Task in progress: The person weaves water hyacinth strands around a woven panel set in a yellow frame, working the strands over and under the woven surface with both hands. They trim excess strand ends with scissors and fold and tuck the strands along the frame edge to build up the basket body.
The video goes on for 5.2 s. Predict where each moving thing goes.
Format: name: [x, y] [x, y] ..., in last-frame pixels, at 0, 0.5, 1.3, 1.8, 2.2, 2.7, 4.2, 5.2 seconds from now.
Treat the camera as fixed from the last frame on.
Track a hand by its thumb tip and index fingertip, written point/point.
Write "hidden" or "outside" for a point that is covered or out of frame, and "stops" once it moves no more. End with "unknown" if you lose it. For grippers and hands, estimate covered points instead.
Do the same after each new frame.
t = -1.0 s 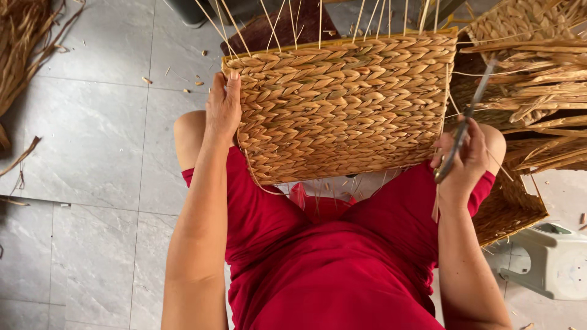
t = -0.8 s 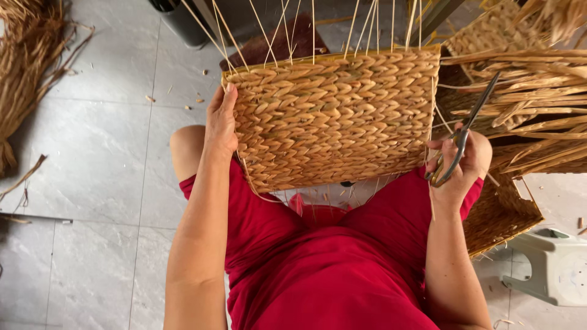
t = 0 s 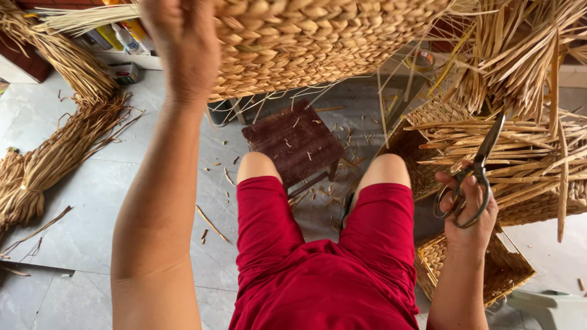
yellow basket frame with woven panel: [316, 37] [312, 169] [305, 174] [309, 176] [306, 175] [310, 172] stops
dark metal scissors: [477, 171] [456, 198] [391, 263] [347, 232] [337, 239] [339, 227] [329, 222] [302, 245]
bunch of water hyacinth strand ends: hidden hidden [282, 236] [265, 205] [255, 195] [259, 209] [208, 214] [225, 210]
left hand: outside/[207, 7] [290, 227]/[302, 221] [257, 229]/[259, 223] [265, 224]/[264, 219] [253, 208]/[259, 184] [249, 228]/[248, 220] [188, 224]/[180, 219] [268, 222]/[266, 215]
right hand: [471, 176]/[465, 166] [454, 194]/[450, 191] [405, 275]/[391, 245] [350, 261]/[343, 225] [340, 257]/[340, 227] [341, 245]/[341, 227] [342, 242]/[343, 230] [313, 259]/[306, 235]

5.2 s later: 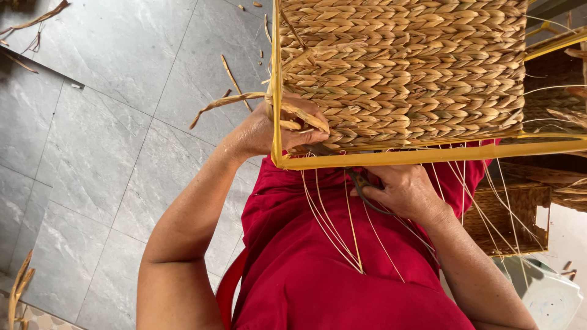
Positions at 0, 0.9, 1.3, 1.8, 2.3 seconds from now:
dark metal scissors: [349, 172] [349, 176] [340, 173] [336, 172] [369, 166]
bunch of water hyacinth strand ends: [271, 103] [269, 98] [300, 97] [305, 92] [290, 116]
left hand: [326, 141]/[325, 128] [310, 133]/[312, 117] [323, 131]/[327, 122] [323, 122]/[323, 117] [288, 144]/[290, 141]
right hand: [356, 192]/[359, 162] [354, 199]/[358, 160] [344, 197]/[350, 168] [344, 199]/[349, 179] [366, 190]/[371, 156]

